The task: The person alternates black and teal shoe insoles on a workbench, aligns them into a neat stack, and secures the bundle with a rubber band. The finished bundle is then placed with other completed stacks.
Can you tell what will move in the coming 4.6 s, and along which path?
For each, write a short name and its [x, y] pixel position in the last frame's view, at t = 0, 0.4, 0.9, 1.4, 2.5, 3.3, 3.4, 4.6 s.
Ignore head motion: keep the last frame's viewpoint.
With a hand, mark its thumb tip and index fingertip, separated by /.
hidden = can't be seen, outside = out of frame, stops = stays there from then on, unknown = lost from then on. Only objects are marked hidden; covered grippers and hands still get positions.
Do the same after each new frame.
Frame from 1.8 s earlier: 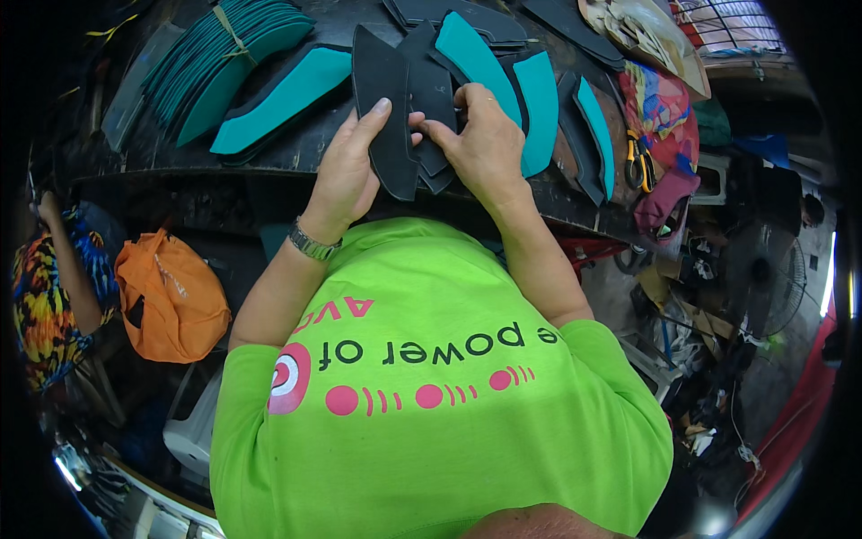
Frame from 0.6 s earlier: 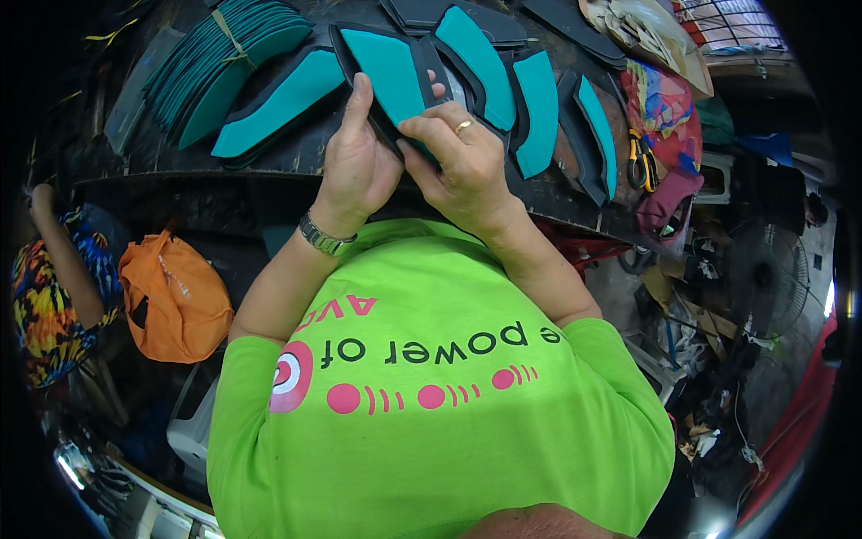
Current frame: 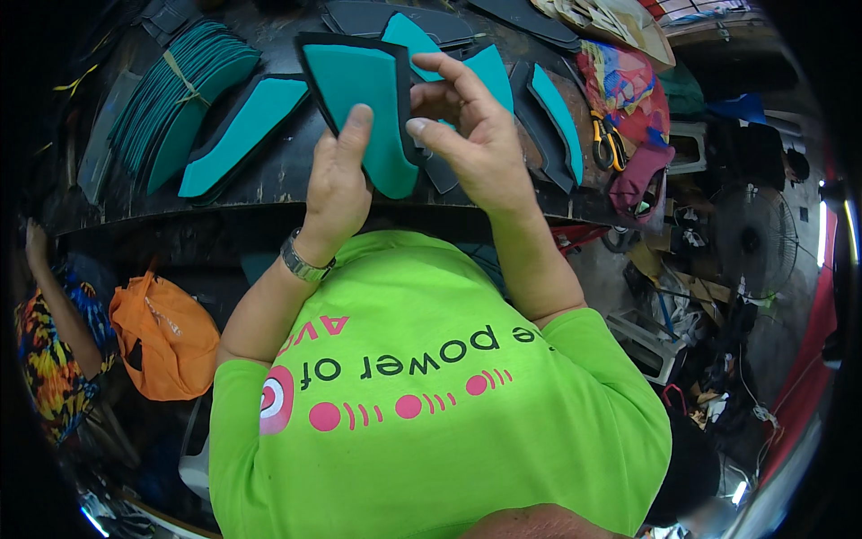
teal and black insole pieces: [364, 108] [394, 79] [571, 81] [540, 80] hidden hidden hidden hidden
black insole piece: hidden hidden [373, 94] [373, 94] [367, 103] [355, 107] [359, 105] hidden
teal insole with black edge: [490, 74] [490, 74] [490, 74] [490, 74] [487, 101] [419, 71] [411, 75] [491, 81]
left hand: [357, 104]/[393, 90] [367, 58]/[431, 49] [424, 133]/[441, 103] [362, 145]/[356, 104] [379, 105]/[370, 83] [335, 81]/[370, 76] [338, 80]/[374, 75] [436, 112]/[414, 56]
right hand: [410, 124]/[416, 68] [427, 155]/[429, 66] [598, 107]/[585, 80] [541, 100]/[558, 72] [496, 97]/[506, 64] [456, 61]/[467, 31] [445, 70]/[454, 39] [491, 101]/[515, 65]

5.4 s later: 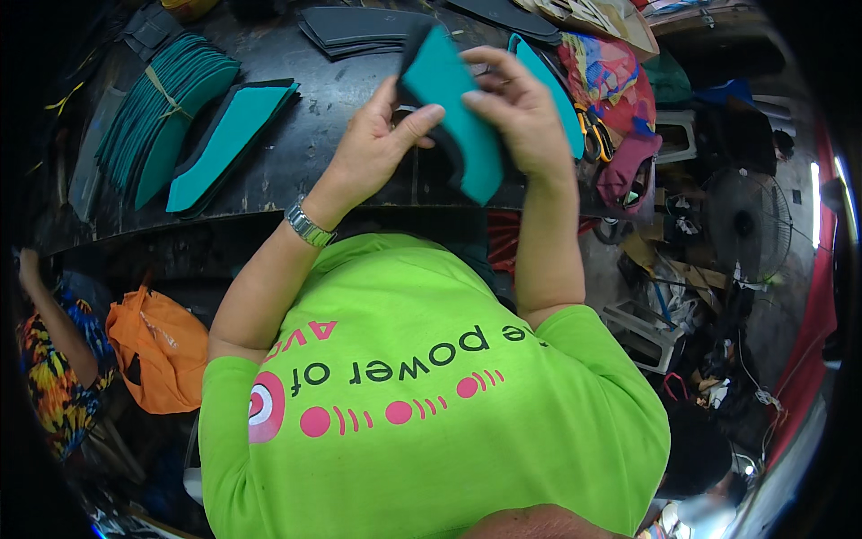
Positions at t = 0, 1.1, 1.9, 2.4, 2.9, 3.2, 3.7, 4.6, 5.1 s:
stack of teal and black insoles: [555, 92] [385, 116] [342, 147] [347, 154] [341, 143] [207, 146] [213, 143] stops
stack of black insole pieces: [361, 30] [361, 30] [361, 30] [361, 30] [361, 30] [361, 30] [361, 30] [361, 26] [409, 1]
left hand: [434, 110]/[435, 83] [363, 164]/[366, 109] [333, 183]/[283, 131] [336, 195]/[292, 130] [308, 189]/[294, 126] [180, 186]/[156, 156] [183, 189]/[166, 172] [274, 195]/[269, 172] [387, 80]/[372, 49]
right hand: [471, 99]/[470, 61] [411, 121]/[446, 36] [402, 146]/[391, 80] [417, 146]/[395, 73] [404, 124]/[386, 68] [289, 86]/[275, 48] [262, 82]/[262, 50] [394, 46]/[397, 10] [418, 31]/[427, 10]

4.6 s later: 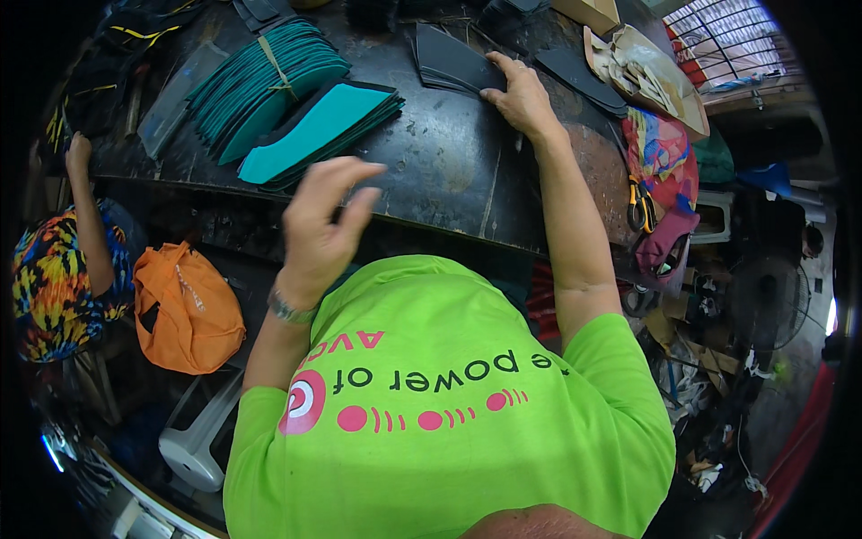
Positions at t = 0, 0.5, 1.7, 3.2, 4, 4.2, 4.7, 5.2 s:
stack of black insole pieces: [461, 65] [512, 55] [469, 66] [466, 70] [469, 94] [489, 115] stops
stack of black insole pieces: [582, 78] [582, 78] [582, 78] [582, 78] [582, 78] [582, 78] [558, 67] [556, 56]
left hand: [364, 193]/[367, 171] [480, 121]/[469, 89] [461, 71]/[485, 66] [467, 70]/[484, 68] [458, 69]/[473, 76] [472, 100]/[460, 55] [476, 114]/[488, 85] [484, 132]/[490, 117]
right hand: [484, 90]/[491, 58] [512, 83]/[522, 66] [542, 81]/[544, 73] [503, 99]/[496, 90] [537, 96]/[548, 83] [554, 97]/[567, 80] [565, 91]/[577, 52] [572, 75]/[567, 53]

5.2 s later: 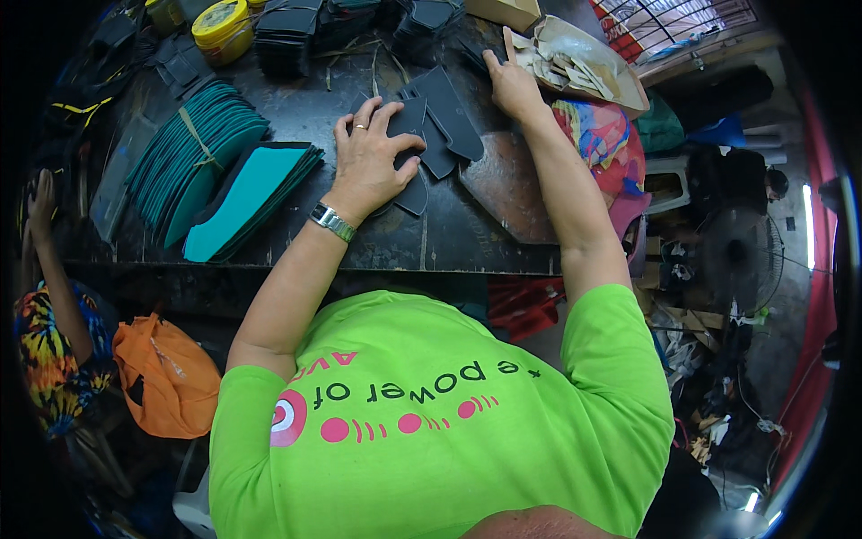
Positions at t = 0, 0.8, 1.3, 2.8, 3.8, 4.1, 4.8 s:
stack of black insole pieces: [478, 62] [313, 96] [349, 119] [396, 114] [358, 166] [393, 173] [377, 215]
left hand: [411, 160]/[415, 143] [403, 115]/[412, 94] [405, 114]/[414, 105] [392, 110]/[403, 99] [321, 144]/[346, 124] [344, 146]/[371, 131] [336, 158]/[383, 148]
right hand: [498, 79]/[490, 57] [407, 142]/[397, 91] [427, 96]/[426, 93] [443, 107]/[449, 100] [397, 136]/[392, 117] [393, 137]/[391, 133] [508, 106]/[515, 93]

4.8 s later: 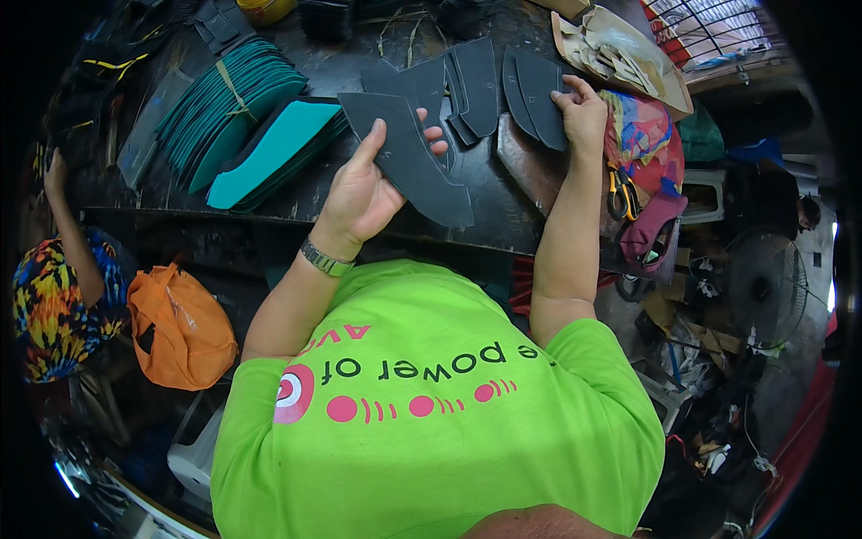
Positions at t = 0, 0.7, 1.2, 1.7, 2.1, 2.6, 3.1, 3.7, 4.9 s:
stack of black insole pieces: [407, 155] [432, 148] [447, 165] hidden hidden hidden hidden hidden hidden
teal insole with black edge: hidden hidden hidden [527, 126] [514, 121] [480, 123] [497, 119] [428, 152] [433, 141]
black insole piece: hidden hidden hidden [433, 122] [433, 122] [430, 125] [442, 118] [399, 125] hidden
left hand: [373, 118]/[422, 114] [401, 124]/[433, 131] [413, 128]/[441, 142] [424, 138]/[421, 93] [439, 148]/[428, 85] [428, 170]/[411, 93] [413, 156]/[406, 138] [373, 147]/[394, 138] [435, 188]/[481, 200]
right hand: [552, 90]/[560, 78] [463, 148]/[449, 149] [479, 137]/[428, 147] [557, 121]/[536, 96] [528, 121]/[518, 108] [492, 125]/[485, 115] [501, 127]/[499, 111] [430, 138]/[439, 117] [463, 142]/[466, 117]

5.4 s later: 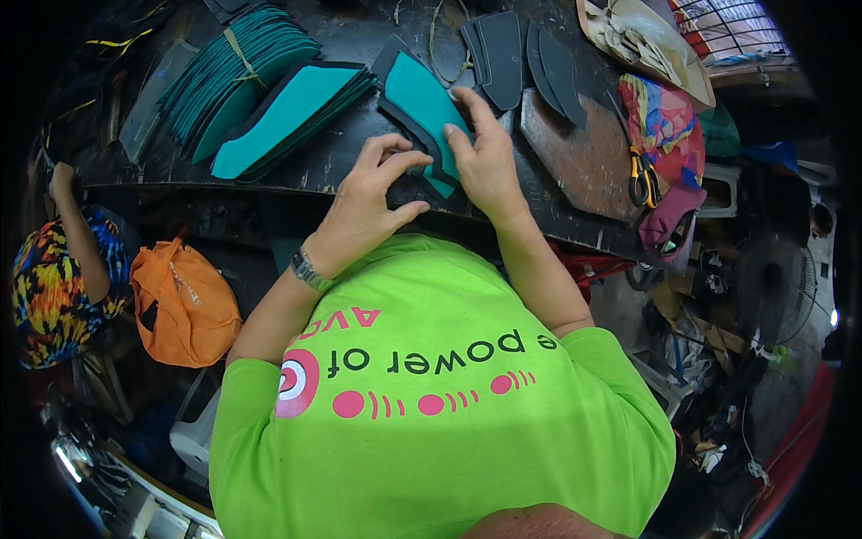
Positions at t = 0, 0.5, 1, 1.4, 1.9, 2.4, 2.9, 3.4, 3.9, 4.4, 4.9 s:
teal insole with black edge: [423, 110] [402, 86] [402, 86] [402, 86] [402, 86] hidden hidden hidden hidden hidden hidden
teal insole with black backing: [559, 74] [556, 64] [595, 55] [516, 55] [516, 42] [424, 98] [434, 88] hidden hidden hidden hidden
teal insole with black backing: hidden hidden hidden hidden hidden [489, 58] [491, 61] [427, 94] [433, 104] stops
black insole piece: hidden hidden hidden hidden hidden hidden hidden [485, 43] [483, 41] [493, 71] [492, 47]
left hand: [422, 199]/[425, 163] [475, 130]/[473, 106] [498, 117]/[494, 89] [498, 102]/[493, 92] [494, 123]/[490, 112] [437, 148]/[422, 142] [431, 148]/[423, 137] [435, 157]/[432, 138] stops
right hand: [449, 126]/[457, 92] [550, 91]/[563, 78] [604, 78]/[602, 77] [532, 66]/[539, 76] [550, 64]/[563, 45] [466, 116]/[469, 96] [507, 70]/[517, 61] [448, 108]/[455, 78] [482, 79]/[490, 60] [499, 60]/[513, 44] [499, 64]/[504, 58]

